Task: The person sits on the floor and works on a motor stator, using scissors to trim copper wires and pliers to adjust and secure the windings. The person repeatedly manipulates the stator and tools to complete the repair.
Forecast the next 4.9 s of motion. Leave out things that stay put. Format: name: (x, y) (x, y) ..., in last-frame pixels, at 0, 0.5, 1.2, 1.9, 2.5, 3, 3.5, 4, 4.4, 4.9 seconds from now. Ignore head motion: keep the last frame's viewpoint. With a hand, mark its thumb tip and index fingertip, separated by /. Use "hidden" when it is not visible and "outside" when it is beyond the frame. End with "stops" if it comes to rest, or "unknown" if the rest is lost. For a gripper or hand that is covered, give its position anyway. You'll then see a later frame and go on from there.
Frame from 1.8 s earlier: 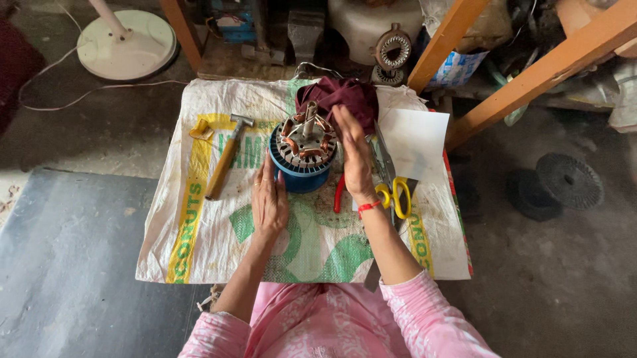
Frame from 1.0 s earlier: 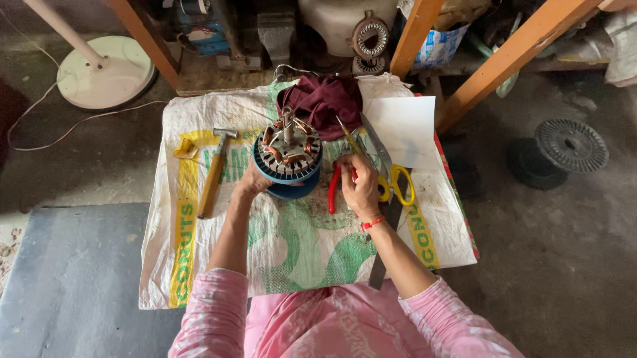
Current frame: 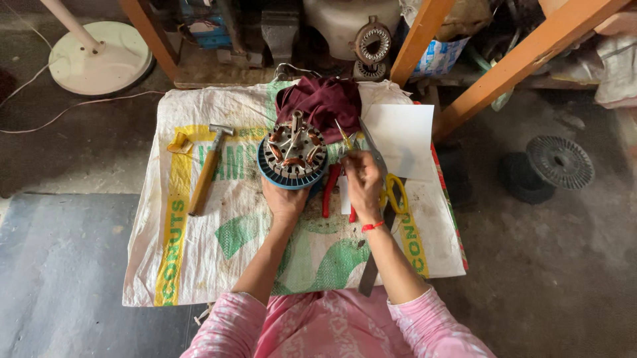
left hand: (313, 176)/(289, 160) (314, 180)/(291, 164) (311, 180)/(293, 163) (311, 178)/(294, 164) (311, 181)/(293, 166) (312, 180)/(293, 165) (286, 200)/(277, 177) (284, 124)/(280, 115) (289, 130)/(286, 123) (289, 129)/(287, 122)
right hand: (346, 158)/(343, 154) (303, 126)/(311, 118) (306, 129)/(307, 123) (306, 123)/(308, 117) (307, 136)/(310, 114) (308, 130)/(312, 114) (310, 125)/(310, 107) (312, 123)/(307, 104) (312, 122)/(313, 102) (306, 131)/(312, 106)

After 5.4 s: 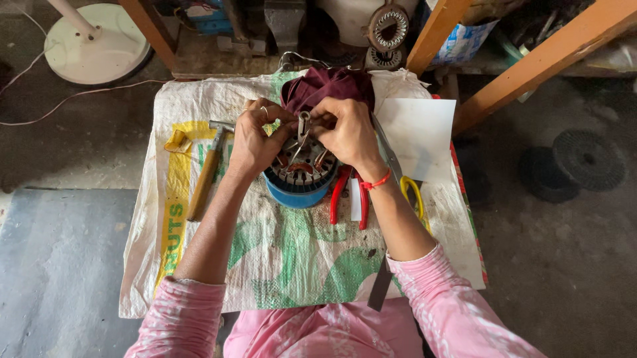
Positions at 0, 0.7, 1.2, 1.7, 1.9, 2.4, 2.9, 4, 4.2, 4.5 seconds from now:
left hand: (294, 127)/(293, 119) (294, 129)/(293, 119) (291, 129)/(294, 119) (236, 137)/(242, 135) (253, 178)/(255, 186) (262, 181)/(261, 181) stops
right hand: (313, 126)/(313, 115) (315, 124)/(311, 116) (311, 125)/(311, 121) (360, 121)/(360, 111) (363, 161)/(366, 156) (362, 164)/(362, 161) (365, 165)/(365, 162) (368, 146)/(369, 143) (343, 146)/(339, 142) (315, 153)/(310, 148)

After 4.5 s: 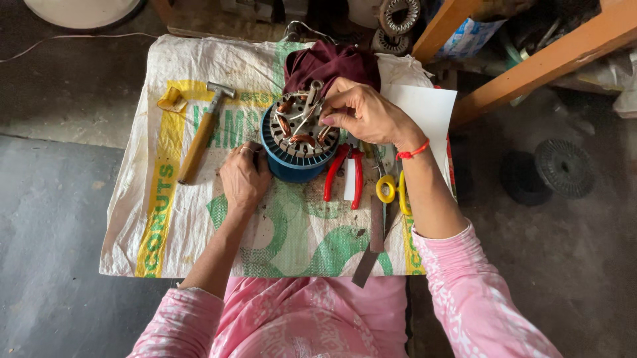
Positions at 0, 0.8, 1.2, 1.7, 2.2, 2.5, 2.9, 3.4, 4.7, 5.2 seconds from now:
left hand: (260, 152)/(259, 151) (261, 151)/(260, 150) (261, 150)/(260, 149) (261, 151)/(260, 148) (261, 151)/(260, 148) (262, 151)/(260, 148) (262, 149)/(261, 148) (262, 149)/(261, 148) (301, 141)/(295, 137) (321, 133)/(315, 122)

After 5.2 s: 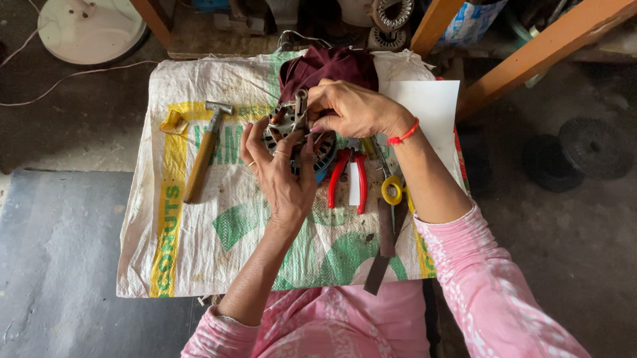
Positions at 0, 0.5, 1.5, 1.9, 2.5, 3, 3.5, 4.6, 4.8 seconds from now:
left hand: (306, 143)/(298, 132) (317, 139)/(307, 137) (308, 140)/(279, 118) (315, 142)/(307, 139) (311, 141)/(304, 137) (315, 145)/(305, 137) (312, 139)/(309, 138) (314, 132)/(307, 136) (315, 131)/(306, 135)
right hand: (316, 135)/(304, 123) (316, 133)/(307, 122) (315, 137)/(312, 127) (319, 134)/(307, 127) (317, 133)/(309, 128) (318, 128)/(307, 123) (340, 113)/(329, 112) (329, 129)/(326, 121) (328, 130)/(326, 122)

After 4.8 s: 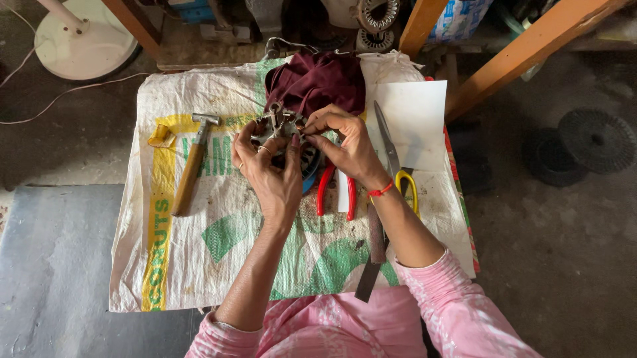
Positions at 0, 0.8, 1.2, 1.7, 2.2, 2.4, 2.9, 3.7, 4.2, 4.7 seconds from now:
left hand: (298, 142)/(290, 146) (295, 141)/(293, 148) (298, 142)/(294, 145) (299, 141)/(293, 145) (299, 142)/(294, 150) (297, 141)/(294, 150) (297, 141)/(294, 144) (282, 157)/(282, 146) (275, 188)/(251, 170) (312, 198)/(225, 167)
right hand: (311, 141)/(308, 133) (311, 141)/(305, 133) (311, 142)/(304, 135) (315, 142)/(308, 136) (315, 135)/(308, 130) (319, 135)/(310, 129) (315, 136)/(308, 132) (305, 146)/(294, 139) (300, 147)/(291, 142) (314, 126)/(305, 119)

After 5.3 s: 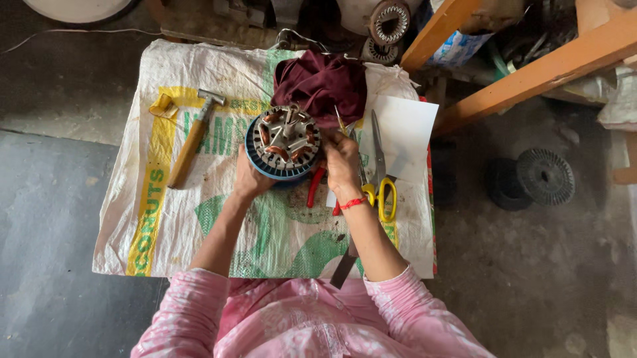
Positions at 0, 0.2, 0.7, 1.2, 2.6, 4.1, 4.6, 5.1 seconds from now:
left hand: (289, 168)/(282, 146) (278, 167)/(283, 146) (225, 167)/(235, 138) (275, 154)/(279, 140) (280, 151)/(276, 143) (286, 157)/(286, 146) (284, 154)/(282, 144) (282, 152)/(281, 143)
right hand: (321, 137)/(314, 134) (318, 154)/(312, 150) (319, 152)/(318, 148) (291, 160)/(289, 152) (291, 165)/(296, 159) stops

